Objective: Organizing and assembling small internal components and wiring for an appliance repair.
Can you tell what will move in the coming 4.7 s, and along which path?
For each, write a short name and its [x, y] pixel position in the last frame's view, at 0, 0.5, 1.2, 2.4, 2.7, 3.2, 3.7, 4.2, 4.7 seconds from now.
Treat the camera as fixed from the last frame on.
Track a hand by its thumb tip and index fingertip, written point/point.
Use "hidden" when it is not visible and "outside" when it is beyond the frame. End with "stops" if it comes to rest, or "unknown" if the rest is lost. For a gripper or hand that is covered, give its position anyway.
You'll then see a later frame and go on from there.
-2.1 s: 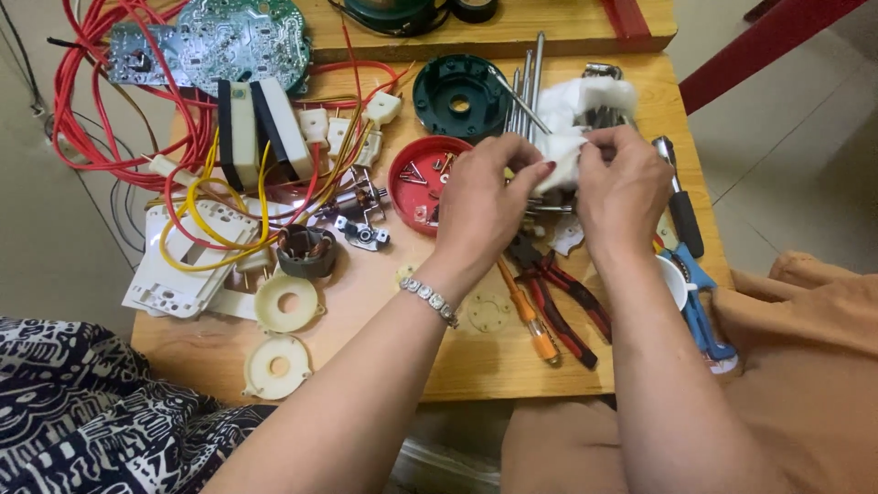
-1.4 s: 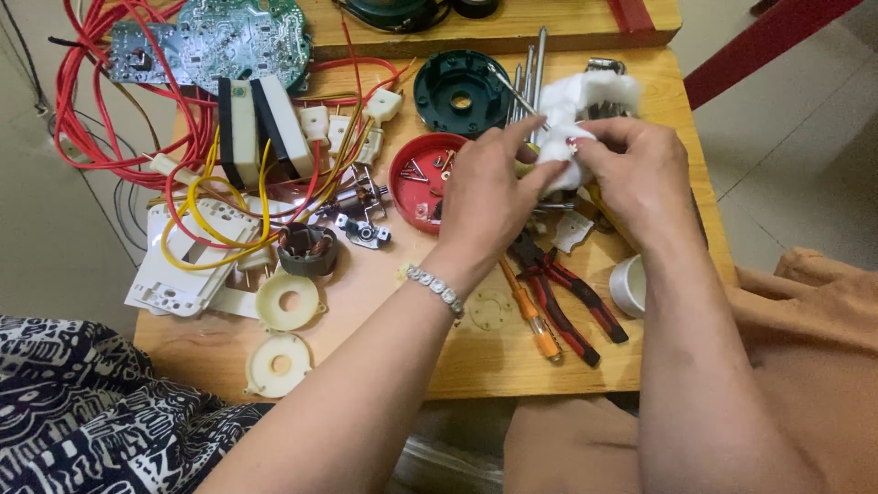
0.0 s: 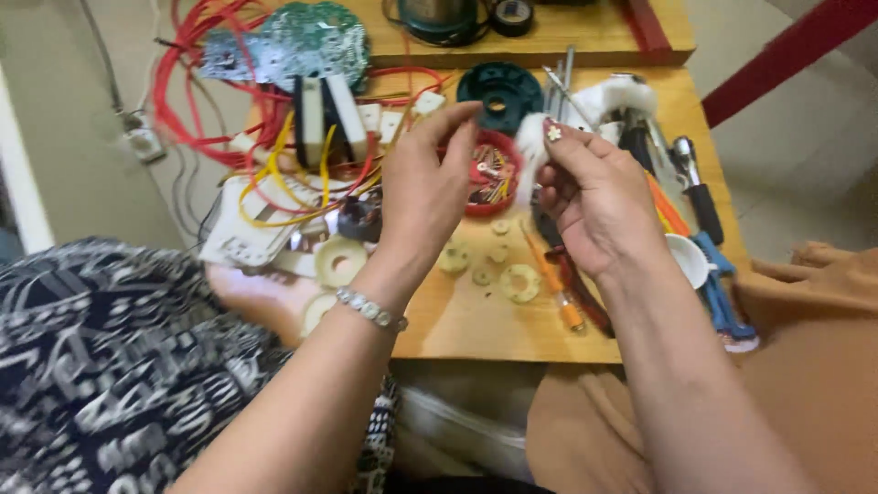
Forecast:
small white cotton tuft: [531, 148] [434, 244] [418, 259] [341, 223] [326, 213] [427, 265] [362, 247] [421, 267] [402, 255]
left hand: [471, 131]/[481, 108] [426, 240]/[426, 216] [392, 264]/[397, 256] [317, 226]/[334, 224] [320, 228]/[312, 206] [414, 272]/[418, 258] [349, 252]/[347, 244] [418, 273]/[420, 264] [389, 251]/[392, 252]
right hand: [551, 132]/[554, 134] [455, 222]/[449, 229] [442, 291]/[431, 281] [444, 313]/[394, 298] [427, 327]/[386, 317] [435, 326]/[399, 305] [406, 314]/[348, 279] [432, 275]/[429, 266] [445, 259]/[445, 225]

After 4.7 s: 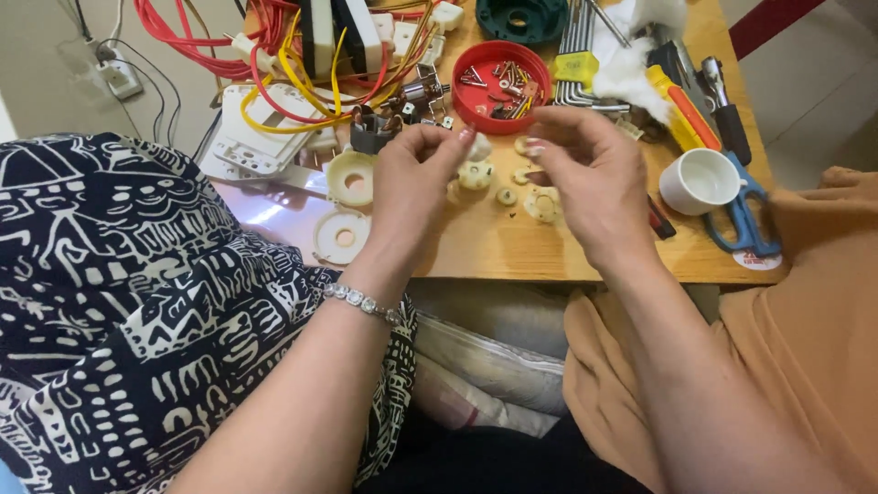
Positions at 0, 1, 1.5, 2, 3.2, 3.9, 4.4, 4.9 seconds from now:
small white cotton tuft: [477, 145] [506, 142] [510, 142] [489, 137] [505, 146] [497, 141] [492, 128] [488, 145]
cream plastic gear carrier disc: [476, 174] [473, 166] [482, 137] [473, 135] [490, 130] [486, 141] [490, 140] [487, 147]
left hand: [467, 135]/[465, 144] [508, 194]/[469, 146] [510, 158]/[479, 114] [456, 119]/[459, 118] [506, 147]/[488, 109] [482, 132]/[483, 122] [477, 132]/[489, 117] [470, 136]/[491, 131]
right hand: [530, 145]/[533, 109] [520, 140]/[521, 124] [522, 147]/[522, 141] [499, 153]/[498, 137] [514, 145]/[525, 147] [508, 151]/[506, 133] [510, 138]/[505, 131] [504, 153]/[495, 145]

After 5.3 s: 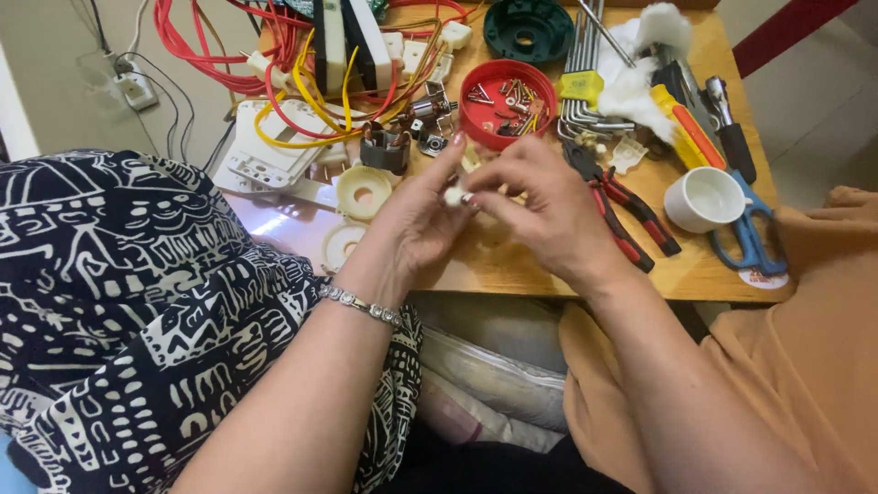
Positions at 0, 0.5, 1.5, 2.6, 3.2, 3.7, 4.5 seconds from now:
small white cotton tuft: [454, 196] [478, 158] [496, 160] [487, 177] [517, 142] [534, 156] [555, 157]
cream plastic gear carrier disc: [471, 161] [478, 148] [482, 157] [478, 173] [503, 156] [514, 145] [541, 180]
left hand: [458, 141]/[476, 149] [463, 142]/[472, 119] [462, 133]/[473, 128] [461, 135]/[480, 143] [485, 130]/[500, 133] [504, 133]/[514, 123] [535, 175]/[542, 166]
right hand: [481, 201]/[469, 190] [493, 168]/[501, 167] [503, 172]/[514, 172] [496, 182]/[491, 169] [531, 155]/[530, 144] [553, 179]/[543, 154] [565, 171]/[567, 166]

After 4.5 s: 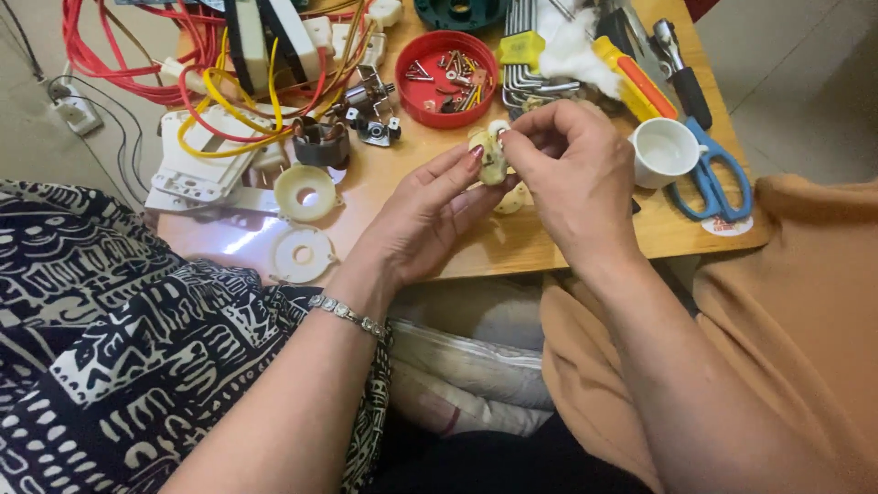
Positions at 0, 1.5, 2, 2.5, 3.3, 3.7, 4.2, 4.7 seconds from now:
small white cotton tuft: [499, 130] [480, 149] [466, 150] [460, 140] [458, 144] [458, 144] [457, 144] [444, 138]
cream plastic gear carrier disc: [490, 156] [474, 162] [461, 165] [458, 161] [455, 164] [436, 154] [442, 146] [438, 144]
left hand: [478, 152]/[491, 142] [471, 162]/[472, 156] [460, 157]/[464, 150] [465, 164]/[461, 149] [461, 167]/[456, 147] [435, 158]/[427, 138] [447, 158]/[430, 126] [427, 135]/[439, 127]
right hand: [511, 143]/[514, 137] [493, 153]/[487, 141] [473, 156]/[474, 149] [467, 146]/[470, 144] [466, 149]/[469, 145] [453, 160]/[456, 154] [463, 148]/[465, 147] [453, 142]/[449, 130]

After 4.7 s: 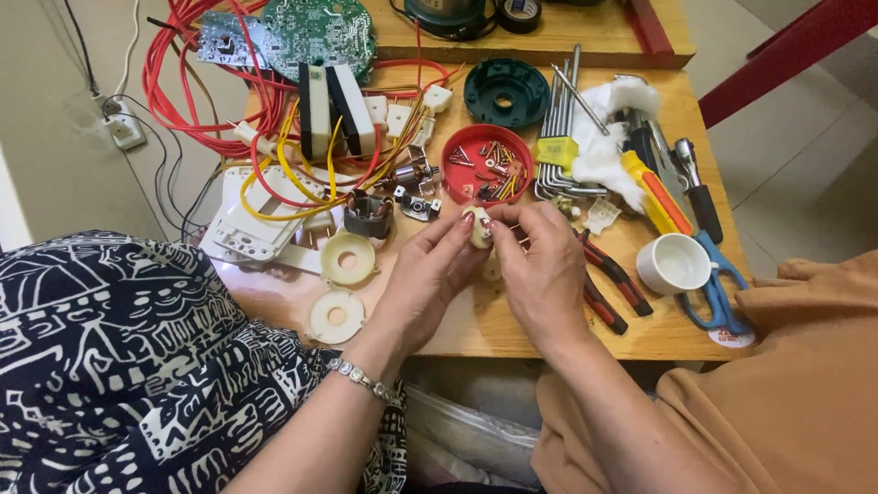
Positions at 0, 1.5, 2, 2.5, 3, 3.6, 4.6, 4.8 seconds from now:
small white cotton tuft: [484, 224] [511, 197] [510, 209] [490, 221] [511, 205] [490, 219] [509, 200] [506, 220]
cream plastic gear carrier disc: [477, 226] [481, 223] [481, 221] [477, 235] [466, 219] [484, 226] [470, 215] [440, 205]
left hand: [470, 221]/[479, 209] [467, 224]/[473, 194] [466, 219]/[474, 201] [467, 218]/[476, 213] [448, 207]/[458, 207] [474, 216]/[477, 200] [450, 207]/[457, 186] [423, 196]/[426, 178]
right hand: [491, 229]/[489, 217] [522, 200]/[518, 184] [519, 212]/[520, 191] [498, 229]/[497, 213] [514, 206]/[524, 187] [497, 226]/[497, 204] [514, 203]/[518, 194] [511, 227]/[513, 214]

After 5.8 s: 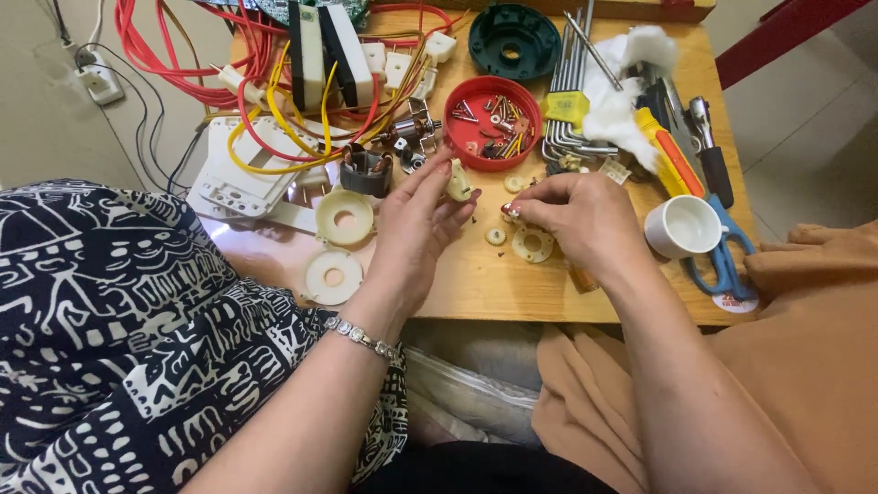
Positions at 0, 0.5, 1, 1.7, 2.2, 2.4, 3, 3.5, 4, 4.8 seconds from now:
small white cotton tuft: [509, 213] [525, 206] [498, 172] [481, 179] [505, 170] [490, 194] [495, 190] [509, 215] [540, 184] [480, 197]
cream plastic gear carrier disc: [457, 181] [459, 182] [469, 179] [481, 190] [471, 181] [469, 187] [469, 191] [449, 183] [456, 183] [472, 192]
left hand: [444, 165]/[446, 150] [442, 163]/[447, 160] [446, 158]/[462, 157] [463, 167]/[483, 162] [449, 166]/[464, 157] [447, 163]/[461, 165] [453, 165]/[451, 160] [423, 159]/[446, 156] [433, 164]/[452, 166] [461, 179]/[465, 161]
right hand: [520, 214]/[524, 202] [538, 205]/[531, 201] [513, 184]/[516, 159] [496, 181]/[491, 170] [523, 169]/[516, 147] [508, 187]/[492, 177] [500, 188]/[497, 184] [522, 216]/[515, 218] [543, 186]/[542, 172] [491, 202]/[484, 193]

